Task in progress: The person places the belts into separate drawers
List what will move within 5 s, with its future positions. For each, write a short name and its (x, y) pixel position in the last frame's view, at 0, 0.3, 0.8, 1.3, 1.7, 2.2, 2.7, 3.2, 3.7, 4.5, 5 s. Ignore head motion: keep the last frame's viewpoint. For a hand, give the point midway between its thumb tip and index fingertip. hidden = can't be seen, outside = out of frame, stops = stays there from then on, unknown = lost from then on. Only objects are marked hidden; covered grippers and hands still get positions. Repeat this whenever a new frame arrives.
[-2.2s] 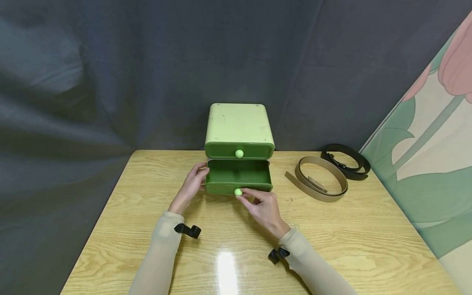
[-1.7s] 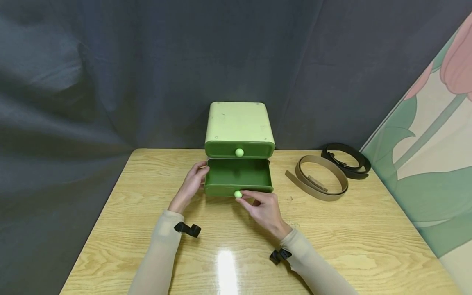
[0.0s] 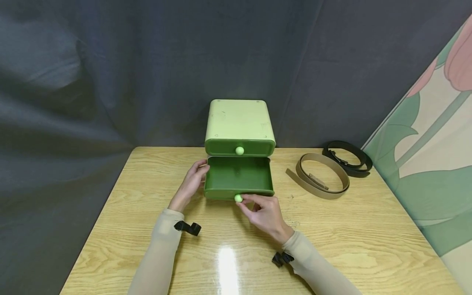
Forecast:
right hand: (244, 202) (245, 204) (246, 208) (253, 203) (261, 200) (274, 193) (281, 190) (290, 185) (301, 178) (316, 175) (316, 176)

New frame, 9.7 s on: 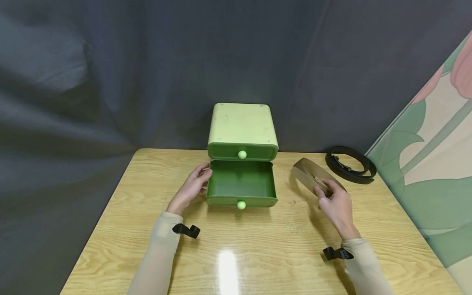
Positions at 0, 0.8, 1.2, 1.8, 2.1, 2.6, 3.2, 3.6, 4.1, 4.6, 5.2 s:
tan coiled belt: (319, 179) (314, 178) (311, 176) (310, 176) (309, 176) (310, 177) (311, 178) (311, 179) (309, 179) (305, 181) (300, 182)
right hand: (323, 183) (322, 183) (321, 183) (319, 184) (317, 184) (317, 185) (318, 188) (319, 189) (318, 192) (313, 195) (308, 198)

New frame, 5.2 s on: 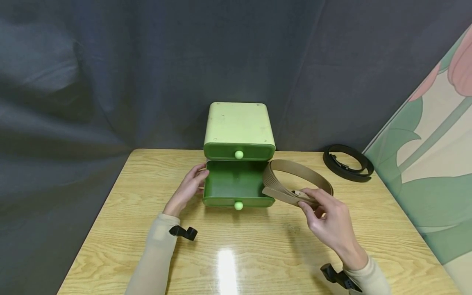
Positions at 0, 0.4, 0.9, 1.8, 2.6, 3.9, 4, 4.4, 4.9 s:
tan coiled belt: (297, 182) (294, 182) (294, 182) (288, 184) (282, 184) (262, 187) (261, 187) (254, 188) (249, 186)
right hand: (305, 199) (302, 200) (302, 200) (298, 202) (293, 204) (275, 206) (273, 206) (268, 205) (262, 200)

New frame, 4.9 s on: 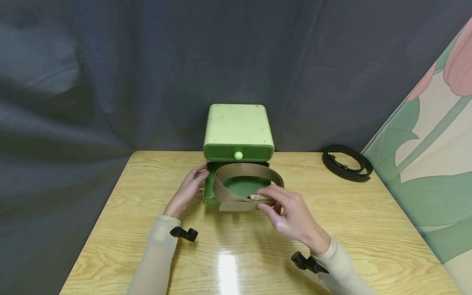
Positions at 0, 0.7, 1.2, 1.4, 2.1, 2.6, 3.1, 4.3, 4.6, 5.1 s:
tan coiled belt: (248, 187) (240, 184) (238, 180) stops
right hand: (262, 201) (253, 195) (252, 188) (251, 187) (250, 188) (249, 188) (249, 186) (250, 188) (252, 184) (257, 181)

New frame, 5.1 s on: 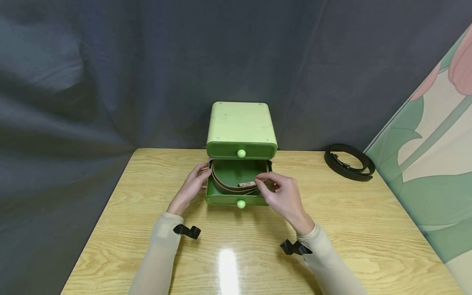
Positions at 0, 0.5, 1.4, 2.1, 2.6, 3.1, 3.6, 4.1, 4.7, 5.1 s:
right hand: (260, 180) (261, 195) (249, 210) (246, 208) (245, 207) (246, 206) (246, 206) (247, 204) stops

